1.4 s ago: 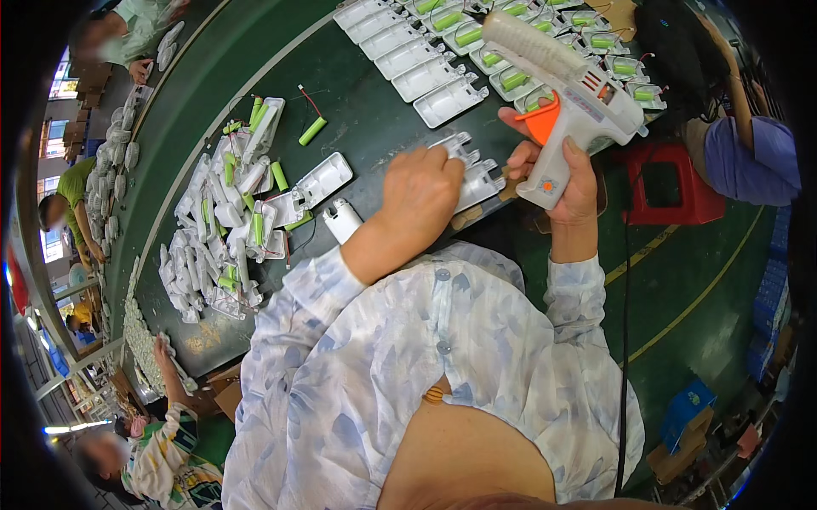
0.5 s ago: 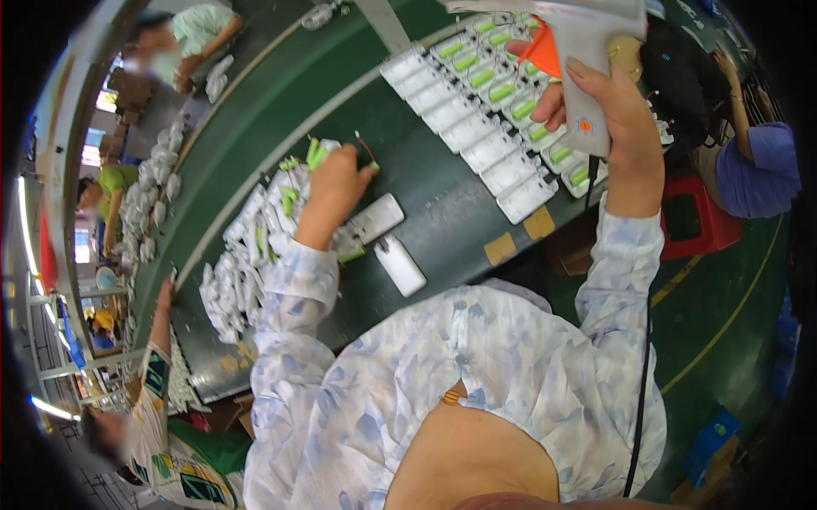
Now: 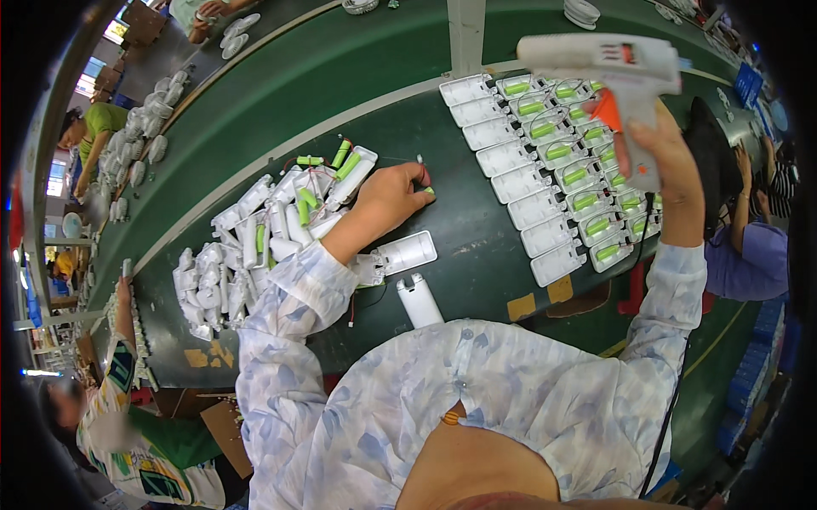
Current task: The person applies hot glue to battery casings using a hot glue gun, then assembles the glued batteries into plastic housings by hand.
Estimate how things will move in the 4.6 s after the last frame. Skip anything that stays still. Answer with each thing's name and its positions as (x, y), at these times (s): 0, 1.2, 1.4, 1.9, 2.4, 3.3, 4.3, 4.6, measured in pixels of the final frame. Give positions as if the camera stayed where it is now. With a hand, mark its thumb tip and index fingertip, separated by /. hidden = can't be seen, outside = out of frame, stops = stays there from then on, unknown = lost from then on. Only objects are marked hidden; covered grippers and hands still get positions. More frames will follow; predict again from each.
white hot glue gun with orange trigger: (619, 70) (528, 91) (541, 91) (566, 101) (552, 94) (552, 97) (568, 109) (567, 107)
green battery with wire lead: (426, 191) (436, 90) (459, 87) (462, 90) stops
green battery with wire lead: (342, 153) (342, 153) (342, 153) (342, 153) (342, 153) (392, 160) (401, 136) (404, 129)
green battery with wire lead: (349, 166) (349, 166) (349, 166) (349, 166) (349, 166) (405, 175) (411, 178) (411, 178)
open white plastic housing: (352, 176) (352, 176) (352, 176) (352, 176) (352, 176) (407, 182) stops
smooth white plastic housing: hidden hidden hidden hidden hidden (412, 201) (433, 210) (433, 210)
left hand: (429, 199)/(420, 185) (437, 77)/(438, 73) (454, 78)/(460, 77) (467, 88)/(473, 89) (424, 86)/(429, 76) (369, 175)/(375, 158) (387, 179)/(387, 177) (378, 131)/(379, 129)
right hand: (631, 121)/(604, 102) (528, 129)/(527, 136) (537, 126)/(532, 130) (564, 137)/(551, 140) (547, 126)/(539, 134) (548, 131)/(536, 137) (568, 146)/(554, 150) (568, 143)/(556, 147)

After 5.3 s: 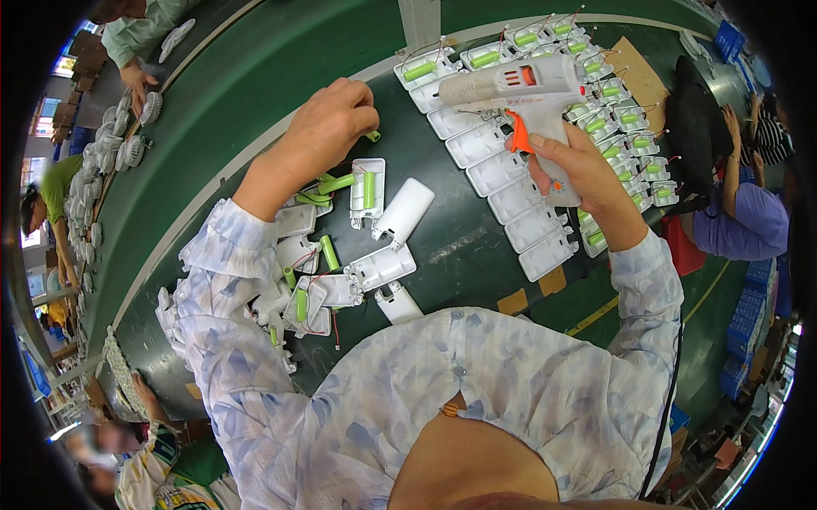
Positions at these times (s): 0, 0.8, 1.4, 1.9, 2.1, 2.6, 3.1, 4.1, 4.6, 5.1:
white hot glue gun with orange trigger: (529, 88) (534, 89) (535, 90) (538, 90) (549, 90) (562, 99) (544, 89) (551, 97) (557, 113) (552, 119)
green battery with wire lead: (371, 134) (383, 125) (383, 110) (379, 116) (378, 118) (407, 105) (436, 93) stops
green battery with wire lead: hidden hidden hidden hidden hidden hidden hidden (333, 143) (348, 120) (354, 123)
green battery with wire lead: hidden hidden hidden hidden hidden hidden hidden (390, 94) (362, 107) (419, 131)
left hand: (364, 124)/(369, 121) (362, 120)/(358, 94) (376, 119)/(366, 112) (368, 121)/(371, 112) (387, 102)/(391, 96) (444, 87)/(451, 83) (391, 122)/(386, 118) (332, 120)/(338, 99) (349, 101)/(347, 77) (352, 105)/(359, 93)
right hand: (533, 133)/(521, 138) (534, 135)/(524, 138) (537, 135)/(524, 137) (540, 133)/(522, 135) (550, 133)/(532, 136) (565, 141)/(548, 144) (543, 130)/(531, 137) (554, 140)/(539, 144) (558, 164)/(541, 166) (553, 167)/(542, 178)

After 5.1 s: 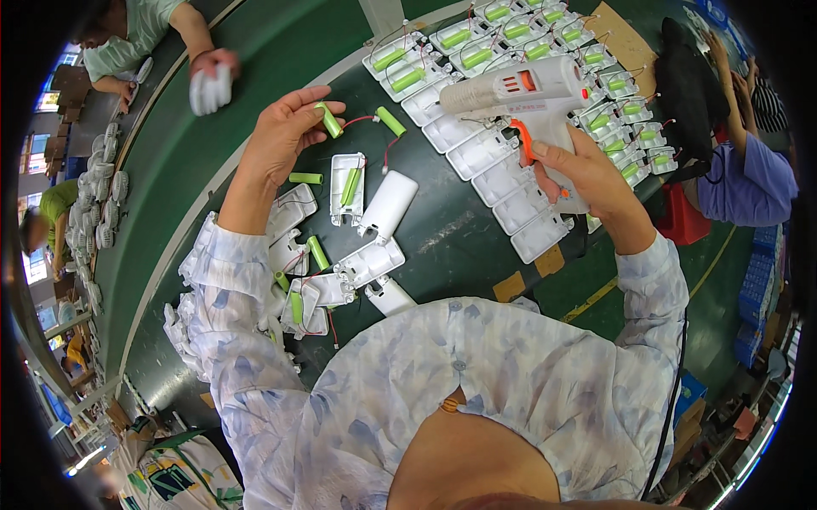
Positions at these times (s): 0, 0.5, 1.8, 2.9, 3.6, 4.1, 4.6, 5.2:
white hot glue gun with orange trigger: (529, 92) (538, 91) (548, 98) (555, 127) (563, 140) (567, 129) (565, 139) (579, 149)
green battery with wire lead: (329, 121) hidden (430, 102) stops
green battery with wire lead: (391, 121) (449, 126) stops
green battery with wire lead: (350, 186) (350, 186) (350, 186) (350, 186) (350, 186) (350, 186) (350, 186) (350, 166)
left hand: (321, 104)/(329, 91) (332, 128)/(336, 115) (416, 82)/(416, 73) (353, 128)/(358, 118) (457, 115)/(458, 110) (407, 108)/(404, 100) (337, 169)/(331, 165) (333, 167)/(325, 173)
right hand: (535, 142)/(525, 155) (543, 143)/(527, 142) (550, 148)/(535, 153) (562, 178)/(546, 180) (565, 193)/(548, 186) (565, 181)/(548, 182) (565, 191)/(549, 196) (579, 202)/(555, 199)

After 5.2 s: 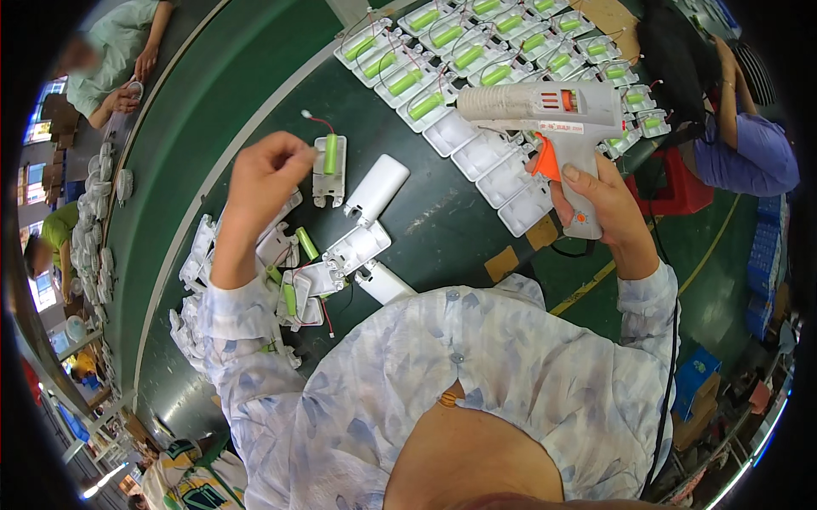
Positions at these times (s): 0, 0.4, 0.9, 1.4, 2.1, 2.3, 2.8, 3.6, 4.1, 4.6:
white hot glue gun with orange trigger: (559, 113) (556, 140) (567, 137) (574, 147) (570, 138) (570, 143) (575, 144) (586, 176) stops
green battery with wire lead: (331, 154) (377, 156) (417, 145) (458, 136) (453, 128) stops
green battery with wire lead: hidden hidden (292, 171) (292, 171) (292, 171) (288, 172) (293, 164) (385, 180) (455, 197) (443, 212)
left hand: (314, 157)/(308, 163) (360, 147)/(354, 148) (388, 147)/(388, 137) (461, 116)/(464, 111) (289, 177)/(278, 179) (281, 186)/(274, 186) (287, 162)/(285, 153) (430, 241)/(436, 233) (448, 197)/(448, 189) (446, 193)/(450, 185)
right hand: (565, 167)/(540, 167) (562, 193)/(551, 197) (571, 192)/(555, 186) (578, 203)/(552, 190) (569, 186)/(554, 189) (569, 194)/(553, 196) (577, 199)/(553, 183) (584, 227)/(571, 227) (587, 227)/(569, 216) (588, 228)/(567, 211)

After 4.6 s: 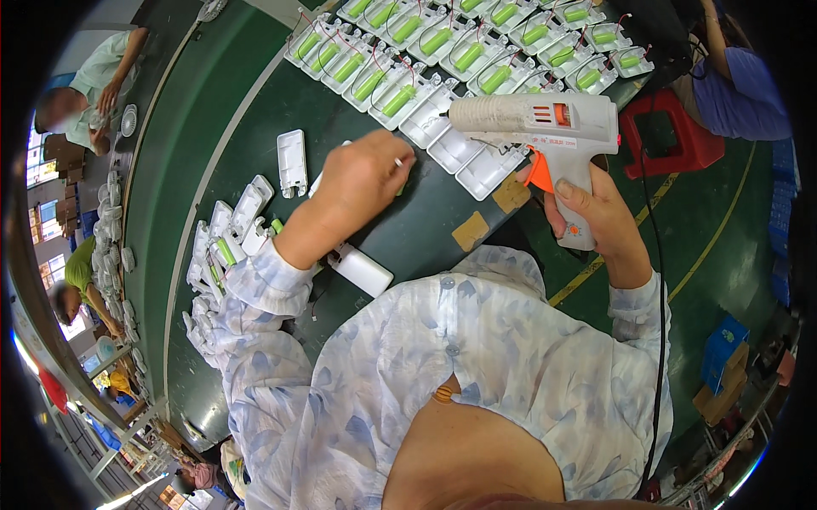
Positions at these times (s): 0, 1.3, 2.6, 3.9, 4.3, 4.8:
white hot glue gun with orange trigger: (551, 125) (553, 125) (575, 168) (583, 164) stops
green battery with wire lead: (401, 185) (435, 150) stops
green battery with wire lead: (277, 227) (277, 227) (394, 207) (460, 142) stops
left hand: (405, 166)/(407, 157) (279, 204)/(275, 194) (395, 217)/(399, 196) (455, 121)/(469, 113) (291, 172)/(296, 156) (250, 263)/(250, 260)
right hand: (557, 180)/(536, 165) (558, 177)/(537, 169) (580, 225)/(559, 208) (582, 217)/(558, 195) (579, 210)/(555, 192) (584, 214)/(560, 184)

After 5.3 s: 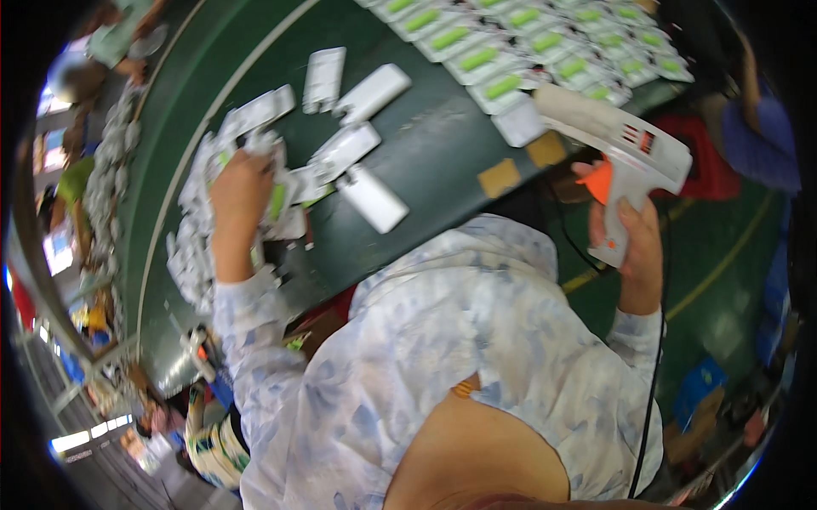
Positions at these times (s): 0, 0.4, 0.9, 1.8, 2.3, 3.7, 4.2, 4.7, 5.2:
white hot glue gun with orange trigger: (625, 147) (632, 174) (627, 173) (630, 180) (636, 186) (623, 181) (614, 149) (581, 61) (546, 27)
green battery with wire lead: hidden (265, 158) (438, 155) (557, 133) hidden (551, 142) stops
left hand: (266, 170)/(267, 163) (241, 157)/(242, 148) (407, 139)/(423, 125) (520, 111)/(528, 104) (529, 108)/(540, 103) (400, 137)/(406, 117) (310, 147)/(312, 124) (195, 63)/(185, 46) unknown
right hand: (623, 199)/(599, 162) (627, 228)/(607, 204) (616, 227)/(602, 208) (620, 232)/(601, 199) (625, 239)/(608, 207) (614, 233)/(598, 202) (640, 225)/(592, 181) (609, 123)/(546, 90) (585, 86)/(526, 60)

